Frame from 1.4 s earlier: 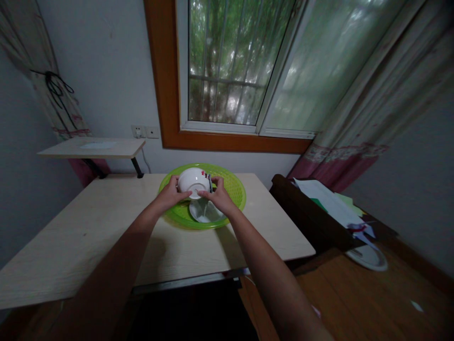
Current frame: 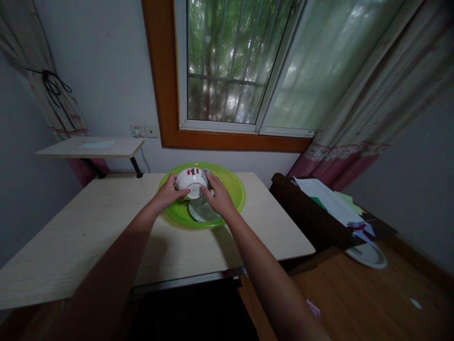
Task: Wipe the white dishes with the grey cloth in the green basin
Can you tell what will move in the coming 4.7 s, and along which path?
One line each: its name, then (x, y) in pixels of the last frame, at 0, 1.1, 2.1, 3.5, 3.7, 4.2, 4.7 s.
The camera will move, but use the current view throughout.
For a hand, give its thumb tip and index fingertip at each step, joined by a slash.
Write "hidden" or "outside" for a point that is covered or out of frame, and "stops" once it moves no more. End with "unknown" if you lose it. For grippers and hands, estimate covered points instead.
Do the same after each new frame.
grey cloth: (204, 200) (202, 199) (204, 204) (203, 200) (203, 200) (200, 187) (204, 205)

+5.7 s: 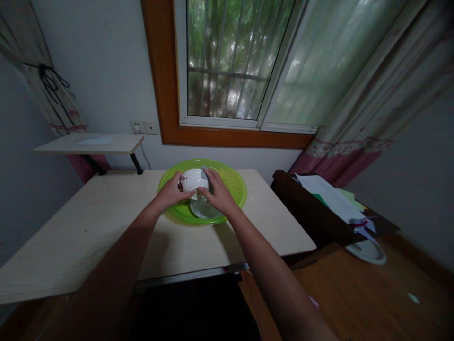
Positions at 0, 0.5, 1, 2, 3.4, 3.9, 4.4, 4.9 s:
grey cloth: (203, 201) (199, 185) (204, 197) (205, 201) (200, 178) (204, 191) (204, 190) (206, 201)
right hand: (199, 189)/(202, 168) (198, 191)/(194, 174) (203, 184)/(204, 171) (200, 187)/(204, 170) (200, 190)/(191, 180) (205, 185)/(201, 174) (204, 186)/(198, 177) (198, 187)/(205, 169)

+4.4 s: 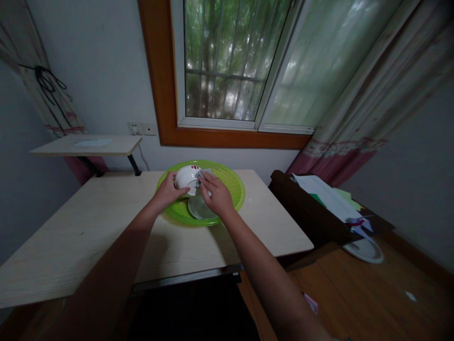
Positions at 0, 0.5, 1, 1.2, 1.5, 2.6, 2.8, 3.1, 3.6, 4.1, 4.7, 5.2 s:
grey cloth: (201, 191) (204, 202) (203, 204) (203, 203) (198, 189) (201, 180) (201, 185) (202, 197) (204, 203) (204, 203) (205, 194) (204, 199)
left hand: (188, 189)/(179, 176) (189, 191)/(180, 178) (190, 195)/(185, 177) (191, 194)/(186, 177) (191, 197)/(187, 181) (187, 185)/(177, 174) (186, 183)/(175, 174) (182, 180)/(172, 173) (187, 188)/(180, 176) (191, 193)/(184, 174) (193, 198)/(187, 182) (186, 185)/(174, 172)
right hand: (202, 187)/(196, 178) (195, 188)/(203, 170) (194, 193)/(201, 171) (195, 192)/(200, 170) (193, 197)/(191, 176) (200, 189)/(193, 177) (201, 188)/(195, 178) (199, 188)/(199, 185) (195, 190)/(205, 172) (196, 192)/(204, 172) (205, 186)/(201, 177) (211, 184)/(206, 180)

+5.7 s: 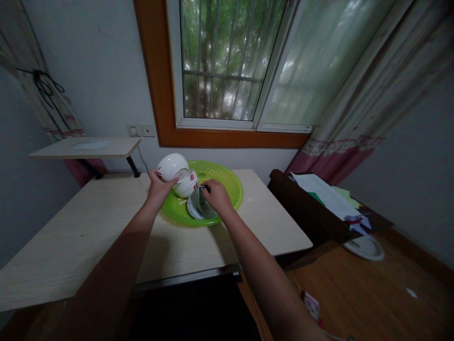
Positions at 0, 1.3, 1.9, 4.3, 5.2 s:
white bowl with red and black figures: (173, 169) (180, 172) (182, 173) (187, 175) hidden
grey cloth: (200, 200) (199, 201) (199, 201) hidden (207, 191)
white plate with patterned rim: (203, 207) (203, 207) (203, 207) hidden (201, 179)
left hand: (178, 179)/(160, 171) (180, 182)/(174, 178) (183, 182)/(179, 176) (192, 189)/(191, 181) (185, 179)/(189, 182)

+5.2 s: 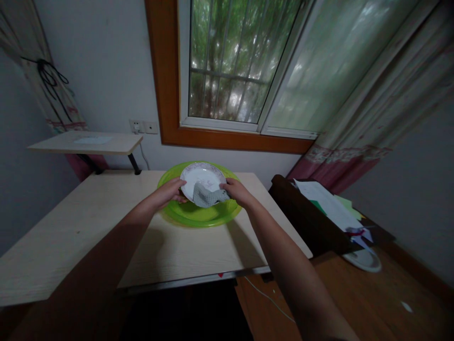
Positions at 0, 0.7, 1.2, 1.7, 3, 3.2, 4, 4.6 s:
grey cloth: (209, 195) (213, 186) (196, 180) (181, 180) (196, 170) (201, 180) (180, 177) (193, 174)
white plate with patterned rim: (203, 183) (198, 186) (192, 179) (193, 187) (190, 182) stops
left hand: (187, 182)/(191, 185) (184, 176)/(187, 185) (178, 169)/(180, 175) (180, 170)/(184, 174) stops
right hand: (219, 188)/(220, 189) (226, 160)/(225, 163) (201, 187)/(198, 185) (187, 185)/(183, 180) (200, 177)/(198, 175) (202, 184)/(205, 188) (179, 182)/(180, 183) (199, 178)/(196, 172)

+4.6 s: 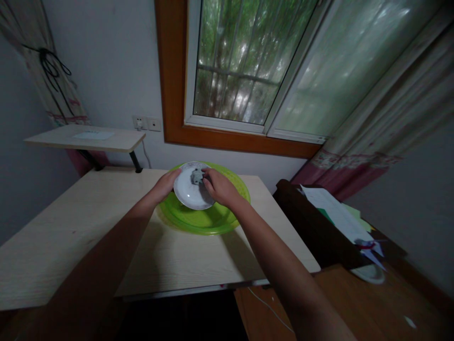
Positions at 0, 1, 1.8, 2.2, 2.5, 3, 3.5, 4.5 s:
grey cloth: (197, 176) (204, 188) (190, 171) (207, 182) (197, 196) (185, 183) (205, 175) (194, 173)
right hand: (204, 181)/(201, 174) (205, 193)/(206, 194) (189, 184)/(188, 176) (206, 188)/(208, 190) (201, 201)/(200, 205) (187, 190)/(183, 186) (205, 183)/(206, 181) (197, 181)/(194, 175)

